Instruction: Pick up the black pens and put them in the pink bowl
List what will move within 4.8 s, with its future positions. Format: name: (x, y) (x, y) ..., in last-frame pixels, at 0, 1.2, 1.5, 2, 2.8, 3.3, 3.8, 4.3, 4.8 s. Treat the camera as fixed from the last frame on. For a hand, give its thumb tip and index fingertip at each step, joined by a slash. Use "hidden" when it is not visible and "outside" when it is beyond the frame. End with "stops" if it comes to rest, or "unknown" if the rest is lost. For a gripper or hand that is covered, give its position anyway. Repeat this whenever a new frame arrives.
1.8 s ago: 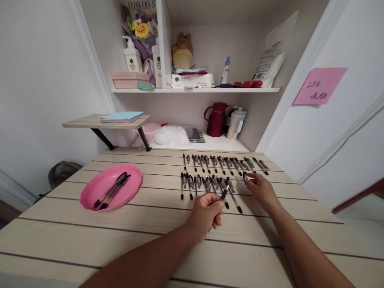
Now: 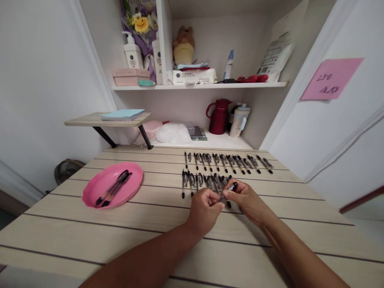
black pen: (218, 199) (214, 195) (215, 195) (219, 195) (220, 194) (222, 194) (218, 192) (216, 197) (203, 184)
clear and black pen cap: (231, 189) (224, 187) (224, 185) (228, 181) (228, 180) (229, 181) (227, 180) (226, 182) (207, 168)
left hand: (224, 206)/(219, 203) (214, 198)/(221, 188) (219, 199)/(220, 193) (223, 199)/(224, 205) (222, 198)/(223, 204) (225, 197)/(224, 202) (220, 197)/(223, 203) (214, 188)/(225, 198) (206, 185)/(205, 182)
right hand: (224, 192)/(229, 194) (229, 182)/(225, 183) (232, 179)/(227, 183) (226, 182)/(222, 187) (225, 182)/(219, 190) (231, 182)/(228, 178) (227, 181)/(223, 177) (230, 179)/(223, 176) (235, 177)/(226, 178)

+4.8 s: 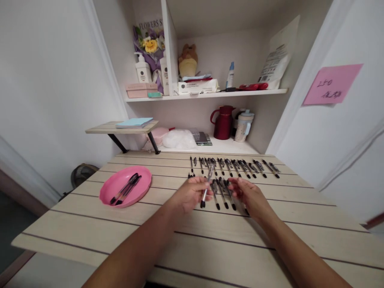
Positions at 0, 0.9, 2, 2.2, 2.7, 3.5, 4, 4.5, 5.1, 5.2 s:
black pen: (207, 186) (133, 181) hidden hidden hidden hidden hidden hidden hidden hidden
black pen: hidden (241, 200) (220, 206) (219, 212) (222, 213) (224, 209) (223, 204) (222, 209) stops
clear and black pen cap: hidden hidden hidden (237, 185) (237, 185) (237, 185) (237, 185) (237, 185) (245, 175) (244, 175)
left hand: (210, 186)/(209, 183) (134, 191)/(135, 190) (219, 187)/(219, 192) (222, 190)/(223, 196) (228, 197)/(229, 202) (231, 202)/(231, 206) (231, 200)/(228, 203) (230, 199)/(227, 203) (230, 200)/(230, 204) (231, 201)/(230, 204)
right hand: (238, 179)/(230, 180) (239, 183)/(240, 187) (239, 186)/(241, 190) (242, 188)/(247, 181) (244, 183)/(242, 181) (236, 186)/(234, 186) (231, 187)/(234, 191) (246, 176)/(246, 182) (243, 178)/(246, 180) (243, 178)/(246, 179)

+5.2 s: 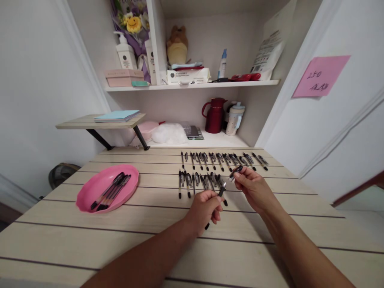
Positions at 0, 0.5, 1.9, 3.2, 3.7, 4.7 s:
black pen: (216, 205) (217, 199) (216, 194) hidden hidden hidden
black pen: (222, 191) (222, 191) (222, 191) (222, 191) (222, 191) (219, 180)
clear and black pen cap: (236, 171) (226, 181) (226, 183) hidden hidden hidden
right hand: (235, 174)/(237, 175) (224, 184)/(222, 179) (224, 183)/(222, 181) (229, 183)/(229, 188) (224, 186)/(227, 191) (236, 182)/(236, 182)

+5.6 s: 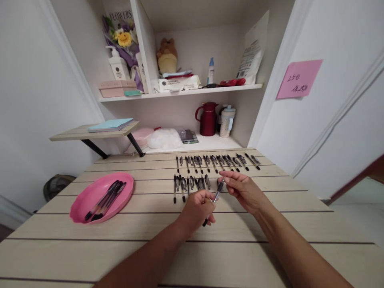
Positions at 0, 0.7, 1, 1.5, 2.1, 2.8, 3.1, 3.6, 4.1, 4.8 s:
black pen: (214, 201) (212, 198) (209, 196) (209, 193) (212, 195) (209, 196) (209, 194) (178, 165) (111, 190) hidden
clear and black pen cap: hidden hidden hidden hidden (229, 171) (217, 182) (216, 182) (184, 154) hidden hidden
left hand: (215, 206)/(217, 202) (214, 204)/(212, 199) (210, 202)/(210, 201) (212, 197)/(207, 197) (213, 198)/(210, 201) (213, 198)/(210, 200) (211, 198)/(208, 201) (179, 172)/(178, 168) (107, 194)/(108, 196) (182, 194)/(184, 196)
right hand: (224, 179)/(221, 175) (221, 180)/(219, 182) (220, 180)/(217, 181) (218, 183)/(222, 184) (228, 173)/(228, 175) (215, 186)/(213, 182) (213, 186)/(212, 186) (222, 178)/(221, 181) (219, 186)/(220, 189) (216, 189)/(213, 189)

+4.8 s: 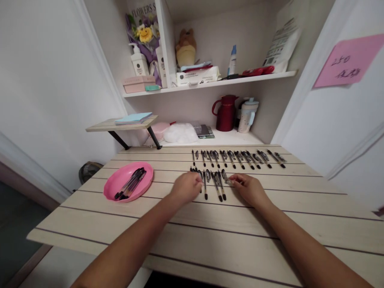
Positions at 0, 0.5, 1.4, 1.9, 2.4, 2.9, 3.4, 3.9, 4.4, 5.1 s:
black pen: (221, 186) (225, 191) (233, 201) (231, 198) (231, 197) (230, 197) (225, 197) (223, 196) stops
left hand: (200, 184)/(201, 186) (233, 197)/(229, 197) (228, 212)/(233, 206) (228, 208)/(230, 202) (227, 207)/(230, 202) (226, 208)/(228, 202) (228, 200)/(226, 200) (227, 201)/(226, 201) (227, 199)/(226, 199) (226, 197)/(223, 197)
right hand: (234, 183)/(230, 182) (232, 186)/(225, 183) (246, 172)/(245, 170) (243, 174)/(241, 173) (242, 174)/(241, 173) (240, 177)/(236, 173) (232, 183)/(230, 182) (232, 181)/(229, 182) (233, 179)/(229, 180) (235, 175)/(229, 182)

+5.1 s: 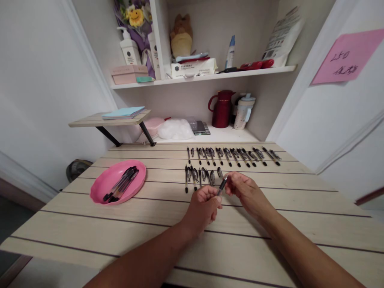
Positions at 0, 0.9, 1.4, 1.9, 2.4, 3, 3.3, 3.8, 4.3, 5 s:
black pen: (218, 194) (206, 193) (212, 191) (211, 190) (209, 190) (149, 155) (125, 166) hidden hidden hidden
clear and black pen cap: (220, 173) (220, 167) (229, 163) (218, 172) (214, 175) (156, 145) (131, 160) hidden hidden hidden
left hand: (222, 199)/(219, 198) (212, 193)/(209, 191) (216, 195)/(213, 194) (213, 194)/(212, 193) (211, 191)/(208, 191) (149, 159)/(151, 152) (122, 171)/(124, 171) (138, 171)/(136, 170) (222, 196)/(220, 191) (212, 199)/(213, 194)
right hand: (232, 175)/(226, 182) (220, 172)/(221, 168) (229, 165)/(228, 164) (217, 173)/(217, 172) (211, 178)/(215, 180) (222, 175)/(223, 181) (220, 178)/(221, 182) (220, 178)/(220, 183) (220, 182)/(210, 179) (225, 178)/(218, 176)

